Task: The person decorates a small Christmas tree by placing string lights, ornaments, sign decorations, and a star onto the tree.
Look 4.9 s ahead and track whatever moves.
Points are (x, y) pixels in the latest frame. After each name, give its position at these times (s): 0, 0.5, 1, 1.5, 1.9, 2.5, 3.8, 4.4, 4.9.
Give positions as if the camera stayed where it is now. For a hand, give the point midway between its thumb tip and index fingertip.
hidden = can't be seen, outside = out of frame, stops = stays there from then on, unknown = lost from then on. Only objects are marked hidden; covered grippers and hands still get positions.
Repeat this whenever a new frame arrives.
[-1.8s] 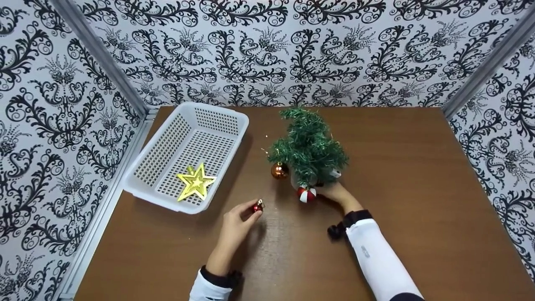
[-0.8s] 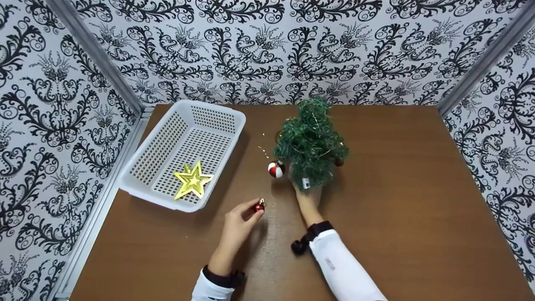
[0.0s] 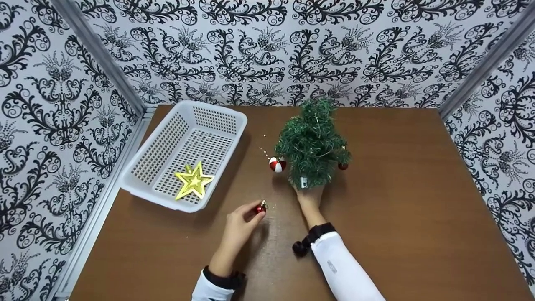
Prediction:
small shiny red bauble: (261, 208) (264, 206) (270, 205) (277, 211) (283, 213) (278, 211) (297, 195) (299, 180) (301, 180)
left hand: (265, 209) (268, 207) (273, 207) (281, 213) (287, 214) (282, 212) (303, 196) (304, 182) (305, 182)
right hand: (307, 177) (329, 191) (330, 194) (292, 211) (290, 211) (294, 214) (312, 173) (309, 161) (312, 162)

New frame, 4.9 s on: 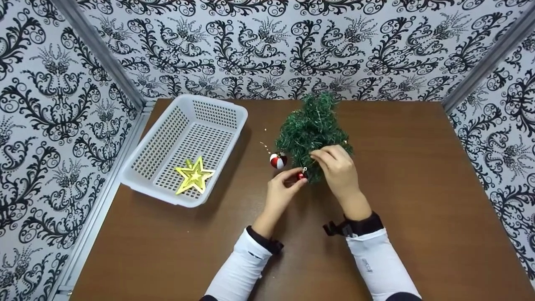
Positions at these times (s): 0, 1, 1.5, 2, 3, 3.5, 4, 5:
left hand: (307, 177) (297, 176) (296, 181) (294, 181) (214, 148) (193, 155) (195, 174) (195, 183)

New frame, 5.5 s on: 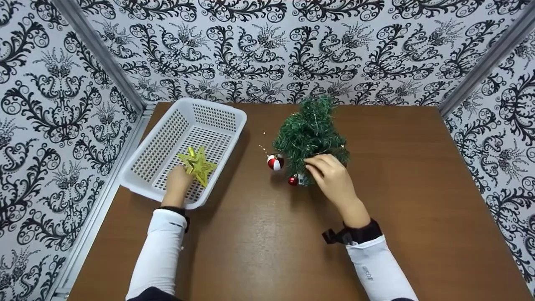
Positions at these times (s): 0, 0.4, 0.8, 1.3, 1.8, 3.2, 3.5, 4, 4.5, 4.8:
gold star tree topper: (197, 165) (192, 155) (213, 154) (271, 183) (285, 191) (300, 173) (296, 172) (302, 177) (311, 145) (321, 104)
left hand: (193, 174) (186, 165) (206, 165) (258, 186) (273, 193) (289, 184) (282, 182) (283, 180) (295, 157) (300, 120)
right hand: (307, 166) (307, 165) (304, 169) (294, 179) (298, 190) (318, 181) (329, 177) (320, 185) (329, 154) (335, 114)

